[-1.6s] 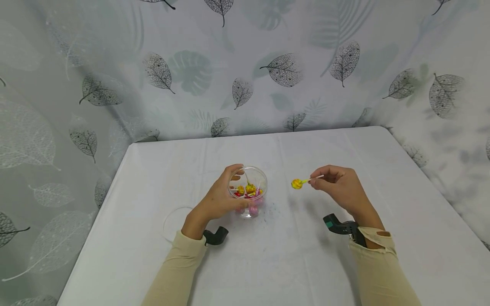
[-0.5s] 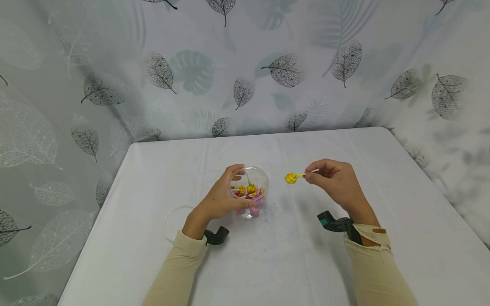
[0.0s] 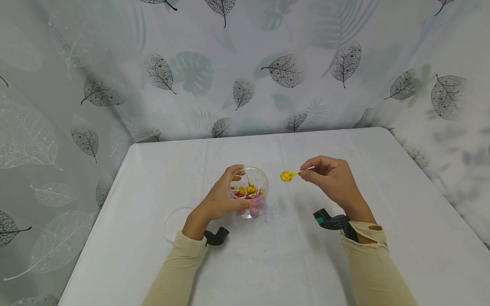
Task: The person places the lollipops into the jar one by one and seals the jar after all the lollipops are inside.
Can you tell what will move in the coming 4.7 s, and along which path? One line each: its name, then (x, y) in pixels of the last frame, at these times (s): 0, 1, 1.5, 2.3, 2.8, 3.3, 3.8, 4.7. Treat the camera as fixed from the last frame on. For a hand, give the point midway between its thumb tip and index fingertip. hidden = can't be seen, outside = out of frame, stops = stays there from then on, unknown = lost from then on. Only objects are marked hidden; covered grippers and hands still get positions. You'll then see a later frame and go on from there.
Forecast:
yellow lollipop: (287, 176) (278, 175) (268, 177) (256, 181) (246, 211) stops
left hand: (251, 184) (251, 184) (251, 184) (251, 184) (251, 184) (251, 183) (207, 175) (194, 210)
right hand: (303, 172) (294, 170) (284, 171) (269, 174) (264, 174) (266, 175) (265, 173) (261, 171)

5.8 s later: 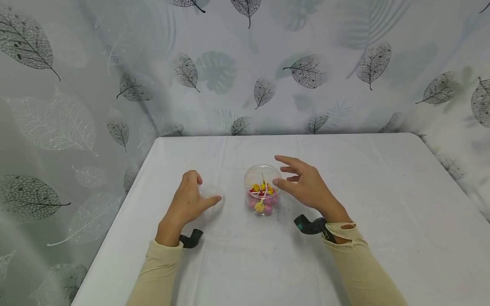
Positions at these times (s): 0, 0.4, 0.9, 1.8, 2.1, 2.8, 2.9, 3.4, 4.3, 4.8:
clear round plastic jar lid: (205, 197) (214, 186) (225, 176) (260, 180) stops
left hand: (211, 192) (216, 188) (230, 176) (258, 179) stops
right hand: (276, 169) (273, 178) (272, 182) (270, 183) unknown

